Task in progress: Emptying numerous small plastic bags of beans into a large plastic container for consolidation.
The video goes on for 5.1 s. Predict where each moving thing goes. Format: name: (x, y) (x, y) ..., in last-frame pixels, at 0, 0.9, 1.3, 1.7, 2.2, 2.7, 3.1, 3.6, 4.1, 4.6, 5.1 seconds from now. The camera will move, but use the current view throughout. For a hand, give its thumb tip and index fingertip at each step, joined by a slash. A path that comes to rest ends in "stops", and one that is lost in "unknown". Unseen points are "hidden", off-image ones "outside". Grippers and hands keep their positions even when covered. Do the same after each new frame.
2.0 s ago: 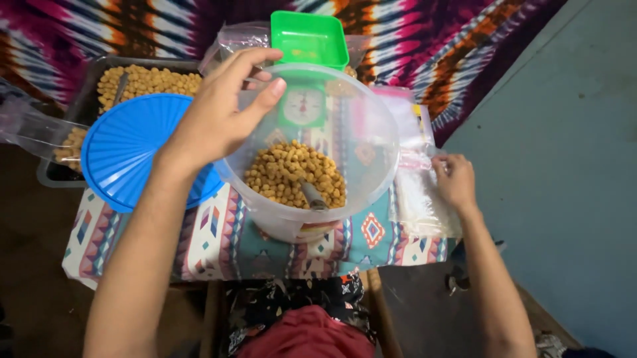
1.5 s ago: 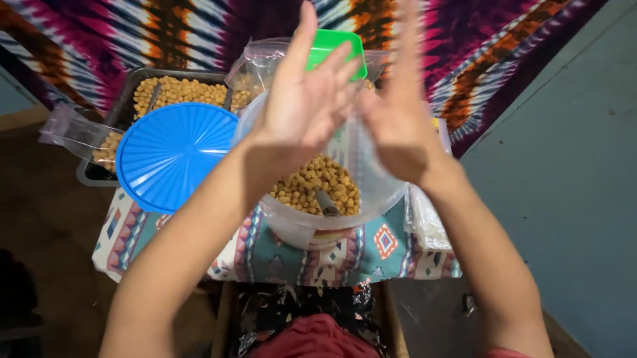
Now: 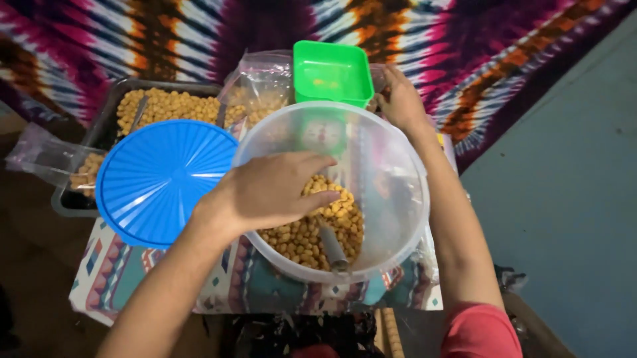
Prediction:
clear zip bag with pink seal: (378, 89) (379, 81) (378, 93) (436, 58) (336, 123) (339, 151) (337, 148) (334, 160) (324, 187) (329, 192) (324, 190)
left hand: (336, 196)/(333, 161) (334, 186)/(328, 158) (336, 186)/(329, 154) (336, 186)/(332, 155) (352, 206)/(321, 124) (304, 179)/(319, 133) (299, 172)/(316, 133) (310, 146)/(310, 98) (341, 157)/(321, 190) (323, 158)/(329, 178) (329, 154)/(326, 175)
right hand: (379, 97)/(383, 66) (366, 88)/(379, 86) (386, 82)/(391, 86) (482, 41)/(472, 49) (375, 80)/(382, 100) (384, 140)/(376, 130) (409, 135)/(407, 132) (363, 137)/(359, 140) (332, 176)/(330, 173) (328, 184)/(332, 183) (325, 175)/(321, 185)

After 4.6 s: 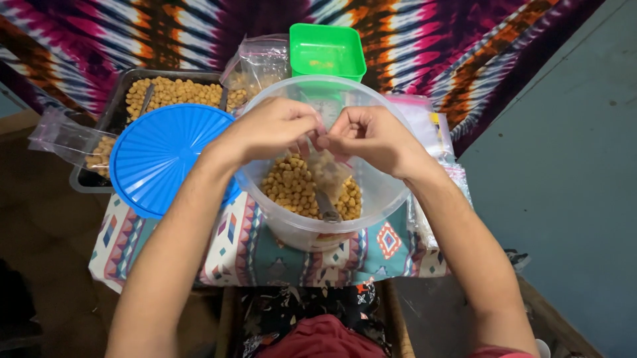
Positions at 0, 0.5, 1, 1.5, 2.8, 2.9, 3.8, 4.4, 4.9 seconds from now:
clear zip bag with pink seal: (325, 157) (320, 154) (322, 155) (324, 154) (323, 153) (322, 154) (323, 144) (319, 119) (325, 95)
left hand: (318, 122)/(325, 144) (323, 117)/(322, 139) (322, 117)/(322, 139) (327, 119)/(326, 143) (320, 130)/(317, 152) (324, 129)/(318, 153) (324, 133)/(305, 146) (323, 135)/(290, 102) (324, 133)/(297, 115)
right hand: (324, 146)/(327, 146) (321, 137)/(317, 148) (324, 133)/(325, 151) (324, 135)/(323, 153) (327, 125)/(334, 143) (326, 124)/(334, 144) (341, 121)/(353, 133) (364, 79)/(368, 103) (347, 71)/(371, 80)

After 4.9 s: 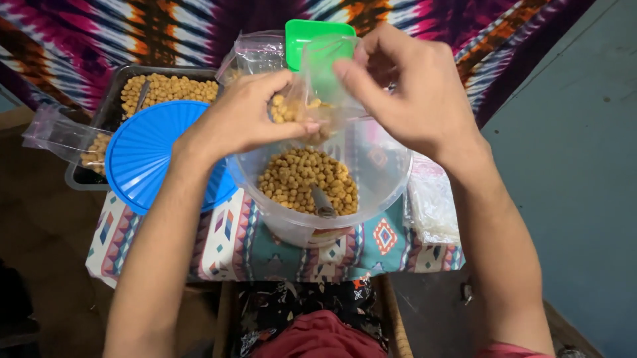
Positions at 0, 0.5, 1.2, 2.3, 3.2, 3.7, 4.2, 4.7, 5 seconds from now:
clear zip bag with pink seal: (318, 92) (318, 98) (276, 60) (309, 136) (309, 122) (312, 133) (305, 122) (354, 101) (360, 73)
left hand: (318, 130)/(292, 111) (317, 178)/(324, 109) (208, 47)/(224, 24) (316, 117)/(311, 94) (269, 77)/(283, 84) (309, 107)/(309, 107) (271, 75)/(270, 76) (283, 87)/(280, 59) (325, 135)/(324, 104)
right hand: (340, 67)/(364, 76) (352, 18)/(345, 33) (353, 72)/(351, 69) (346, 105)/(350, 109) (384, 89)/(376, 90) (315, 103)/(318, 103) (371, 98)/(376, 95) (392, 71)/(391, 71) (398, 64)/(396, 59)

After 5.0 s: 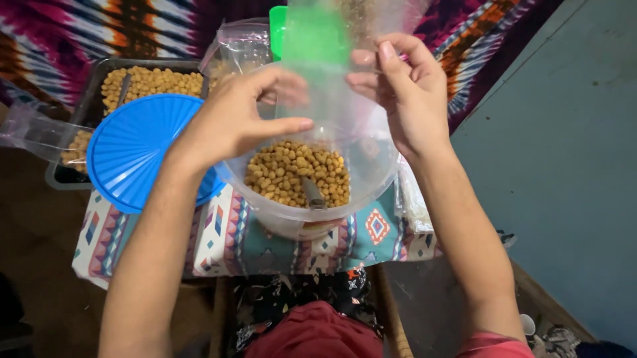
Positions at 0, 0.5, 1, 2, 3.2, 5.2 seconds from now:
clear zip bag with pink seal: (338, 60) (312, 69) (307, 118) (441, 179) (437, 187) (437, 187)
left hand: (309, 126)/(308, 94) (267, 52)/(248, 11) (288, 80)/(282, 48) (291, 83)/(291, 52) (238, 58)/outside (209, 0)/outside
right hand: (382, 50)/(381, 45) (402, 71)/(437, 24) (336, 96)/(336, 96) (463, 133)/(464, 138) (446, 105)/(461, 73) (324, 150)/(297, 103)

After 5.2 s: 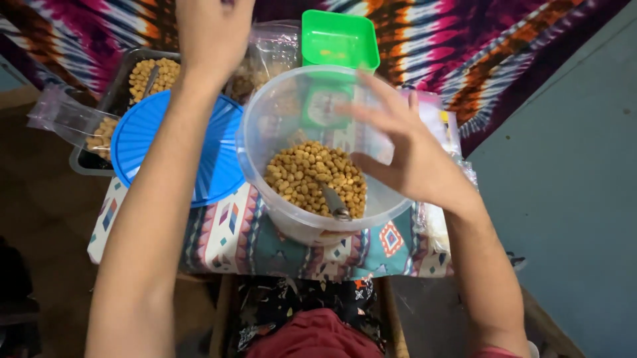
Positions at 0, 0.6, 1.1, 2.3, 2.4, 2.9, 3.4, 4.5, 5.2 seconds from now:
clear zip bag with pink seal: (264, 65) (271, 51) (275, 51) (336, 23) (353, 36) (376, 102) (339, 135) (341, 151) (340, 140)
round blue plastic lid: (179, 148) (179, 148) (179, 148) (192, 173) (191, 175) (190, 188) stops
left hand: (251, 1)/outside (266, 56)/(267, 31) (270, 47)/(266, 35) outside outside (377, 51)/(375, 58) (351, 91)/(351, 94) (340, 108)/(329, 128) (336, 100)/(332, 117)
right hand: (354, 160)/(335, 110) (335, 154)/(328, 118) (332, 150)/(327, 117) (364, 122)/(362, 106) (371, 117)/(371, 91) (407, 77)/(415, 32) (353, 103)/(359, 124) (342, 126)/(341, 128) (345, 116)/(344, 123)

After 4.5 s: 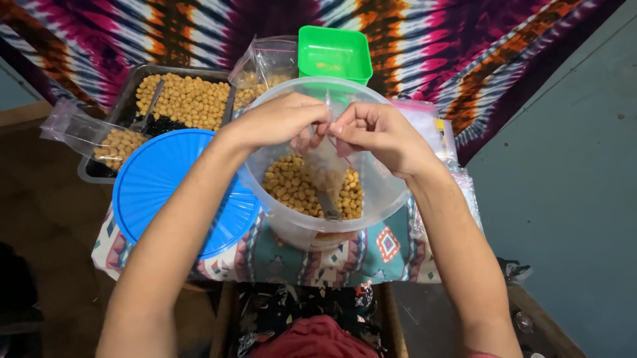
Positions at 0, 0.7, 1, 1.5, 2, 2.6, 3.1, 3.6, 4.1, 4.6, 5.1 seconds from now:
clear zip bag with pink seal: (326, 154) (326, 144) (327, 146) (333, 128) (343, 92) (328, 52) (342, 84) (335, 108) (332, 114) (322, 130) (330, 123)
left hand: (331, 116)/(320, 135) (327, 108)/(323, 125) (329, 117)/(318, 132) (315, 92)/(302, 109) (299, 92)/(307, 76) (279, 29)/(322, 55) (310, 61)/(321, 63) (318, 72)/(312, 66) (328, 91)/(313, 63) (339, 121)/(328, 81) (313, 68)/(307, 67)
right hand: (331, 132)/(331, 134) (335, 123)/(335, 130) (335, 127)/(330, 136) (369, 96)/(363, 108) (393, 29)/(388, 48) (380, 60)/(365, 80) (428, 60)/(381, 66) (397, 71)/(360, 81) (364, 89)/(349, 90) (363, 95)/(351, 84) (378, 92)/(390, 85)

